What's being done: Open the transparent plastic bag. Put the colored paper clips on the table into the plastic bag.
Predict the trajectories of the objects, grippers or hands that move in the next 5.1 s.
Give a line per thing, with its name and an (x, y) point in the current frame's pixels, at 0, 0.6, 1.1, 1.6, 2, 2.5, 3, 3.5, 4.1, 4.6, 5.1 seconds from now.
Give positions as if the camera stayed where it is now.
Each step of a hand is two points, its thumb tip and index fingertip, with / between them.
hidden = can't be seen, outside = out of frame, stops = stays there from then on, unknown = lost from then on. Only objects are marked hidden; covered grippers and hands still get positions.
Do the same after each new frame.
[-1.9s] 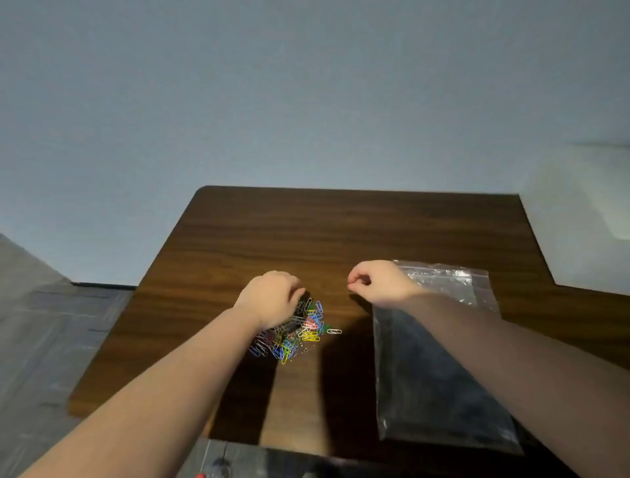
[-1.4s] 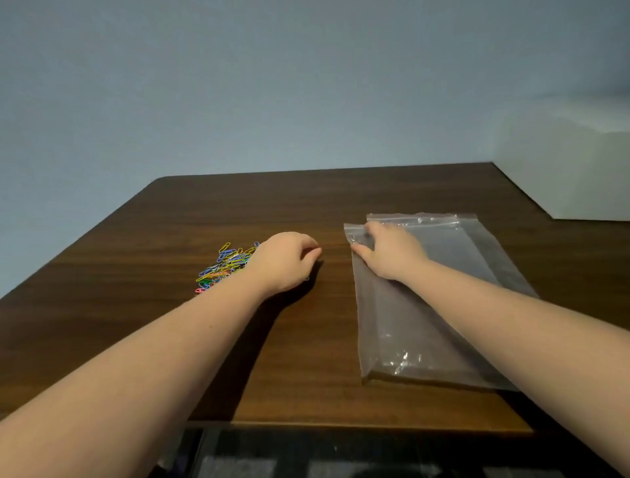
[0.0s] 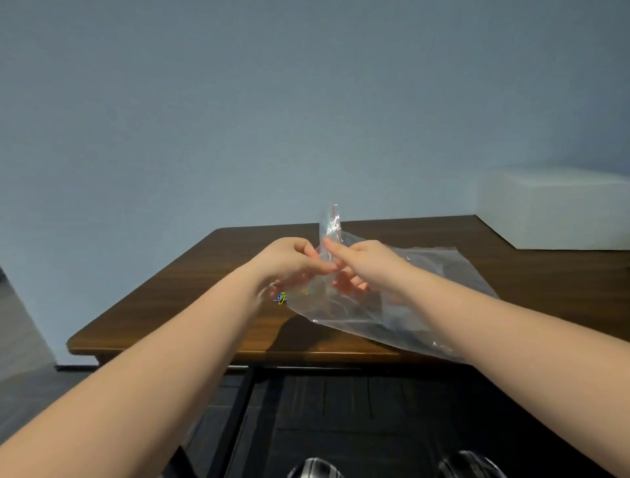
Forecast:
clear zip bag with red seal: (364, 304) (299, 450) outside (224, 446) (230, 468) outside (225, 447) (233, 441) (241, 438) (240, 441) (228, 445)
pile of colored paper clips: (280, 297) (280, 297) (280, 297) (280, 297) (280, 297) (280, 297) (280, 297) (280, 297) (276, 288) (270, 301) (259, 309)
left hand: (339, 268)/(316, 265) (192, 356)/(181, 365) (238, 431)/(243, 346) (174, 447)/(176, 442) (188, 471)/(216, 455) (195, 465)/(203, 412) (247, 424)/(242, 406) (250, 411)/(244, 399) (261, 417)/(248, 383) (257, 414)/(250, 380) (252, 412)/(238, 372)
right hand: (322, 240)/(331, 271) (295, 357)/(303, 366) (276, 397)/(279, 391) (296, 418)/(289, 410) (290, 417)/(277, 425) (264, 457)/(242, 391) (273, 384)/(284, 387) (267, 305)/(275, 311) (282, 263)/(281, 287) (279, 265)/(274, 290) (263, 274)/(255, 313)

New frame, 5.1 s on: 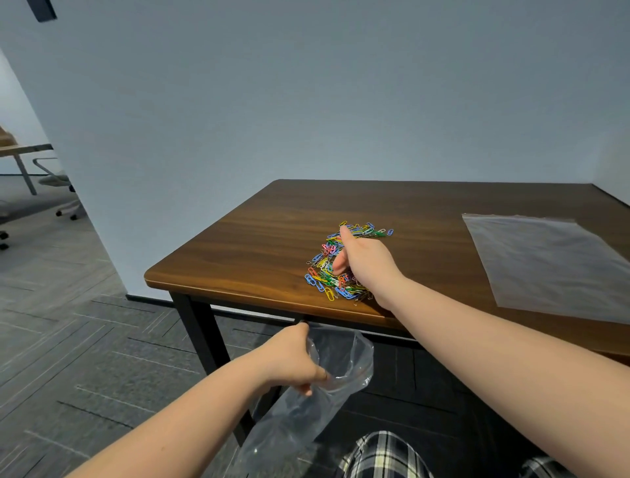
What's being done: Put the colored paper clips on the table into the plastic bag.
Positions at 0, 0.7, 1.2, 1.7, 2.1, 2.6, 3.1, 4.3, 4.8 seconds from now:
clear zip bag with red seal: (310, 404) (301, 406) (294, 407) (291, 413) (302, 417) (307, 399) (317, 379) (315, 393) (317, 396)
pile of colored paper clips: (335, 264) (329, 270) (325, 272) (329, 255) (327, 257) (332, 257) (331, 262) (325, 279) (321, 281)
left hand: (329, 373)/(309, 328) (327, 375)/(306, 326) (323, 376)/(302, 321) (322, 380)/(302, 322) (322, 380)/(301, 319) (319, 374)/(297, 320) (315, 370)/(300, 336) (318, 374)/(305, 340) (320, 368)/(301, 328)
right hand: (345, 225)/(333, 267) (341, 229)/(325, 278) (336, 232)/(325, 284) (326, 238)/(315, 287) (337, 240)/(310, 289) (385, 207)/(373, 231) (368, 195)/(366, 219) (353, 214)/(340, 251) (346, 229)/(329, 266)

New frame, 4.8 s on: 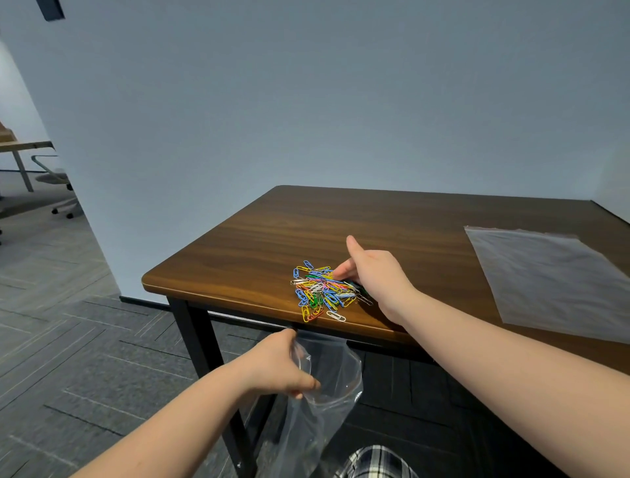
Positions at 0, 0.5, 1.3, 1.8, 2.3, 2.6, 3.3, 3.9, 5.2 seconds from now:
clear zip bag with red seal: (315, 410) (310, 418) (304, 424) (306, 424) (304, 422) (301, 419) (291, 411) (292, 415) (292, 417)
pile of colored paper clips: (322, 290) (316, 292) (306, 291) (305, 294) (302, 293) (305, 290) (303, 295) (301, 303) (298, 313)
left hand: (319, 380)/(300, 338) (318, 387)/(310, 350) (315, 389)/(305, 345) (315, 389)/(307, 337) (312, 389)/(300, 344) (308, 385)/(291, 325) (299, 376)/(288, 333) (299, 377)/(290, 336) (302, 381)/(289, 331)
right hand: (349, 238)/(331, 276) (337, 245)/(323, 290) (327, 250)/(313, 298) (334, 247)/(311, 294) (338, 241)/(310, 284) (344, 230)/(327, 258) (294, 231)/(284, 269) (283, 242)/(280, 290) (306, 247)/(286, 298)

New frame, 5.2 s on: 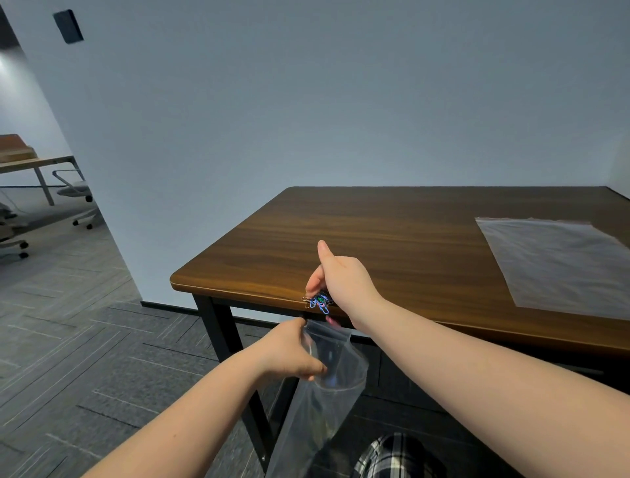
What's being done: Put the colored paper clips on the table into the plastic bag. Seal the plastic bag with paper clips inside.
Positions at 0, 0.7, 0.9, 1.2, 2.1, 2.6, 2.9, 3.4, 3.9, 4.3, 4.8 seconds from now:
clear zip bag with red seal: (317, 402) (310, 403) (311, 404) (312, 406) (306, 392) (345, 277) (393, 253) (410, 152) (407, 171) (406, 159) (405, 155)
pile of colored paper clips: (319, 304) (319, 301) (319, 314) (322, 445) (315, 451) (370, 356) (435, 333) (427, 200) (428, 203) (420, 200) (420, 199)
left hand: (326, 368)/(310, 323) (319, 367)/(297, 313) (320, 368)/(301, 317) (325, 369)/(302, 310) (300, 305)/(329, 297) (340, 156)/(369, 159) (346, 123)/(352, 113) (369, 58)/(372, 67) (356, 96)/(361, 90) (368, 84)/(384, 68) (370, 84)/(356, 92)
right hand: (324, 241)/(307, 289) (308, 241)/(293, 293) (315, 241)/(301, 298) (317, 247)/(296, 302) (321, 249)/(315, 257) (381, 217)/(383, 224) (446, 136)/(454, 136) (480, 78)/(486, 88) (418, 96)/(411, 91) (422, 110)/(425, 116) (446, 96)/(461, 105)

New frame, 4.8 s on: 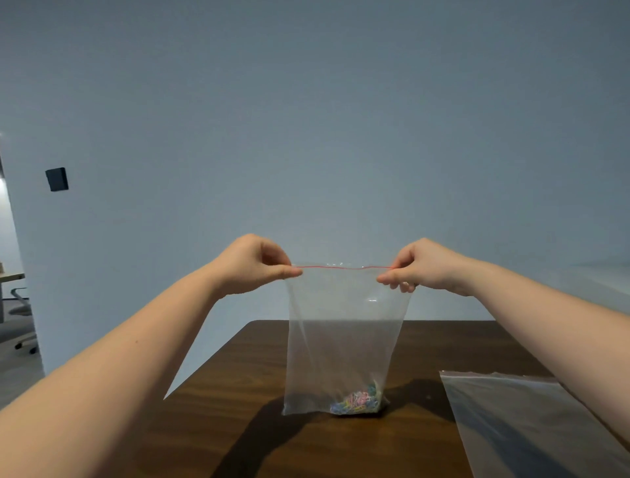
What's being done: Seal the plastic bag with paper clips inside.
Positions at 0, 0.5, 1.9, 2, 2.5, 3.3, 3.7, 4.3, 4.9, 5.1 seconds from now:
clear zip bag with red seal: (341, 340) (337, 356) (332, 357) (333, 357) (331, 354) (343, 360) (338, 362) (350, 394) (341, 411) (335, 414)
pile of colored paper clips: (357, 402) (350, 433) (342, 432) (342, 432) (343, 433) (351, 436) (351, 438) (355, 431) (362, 436) (364, 435)
left hand: (300, 271)/(289, 276) (310, 265)/(294, 259) (294, 269)/(297, 270) (293, 268)/(296, 270) (277, 269)/(280, 271) (292, 278)/(294, 282) (285, 287)/(298, 316) (345, 438)/(338, 359) (293, 381)/(286, 371) (315, 358)/(311, 360)
right hand: (375, 280)/(390, 287) (344, 269)/(351, 243) (295, 268)/(300, 273) (295, 268)/(299, 272) (342, 273)/(350, 282) (394, 291)/(436, 292) (378, 367)/(369, 352) (383, 358)/(384, 366) (387, 382)/(393, 377) (396, 353)/(408, 357)

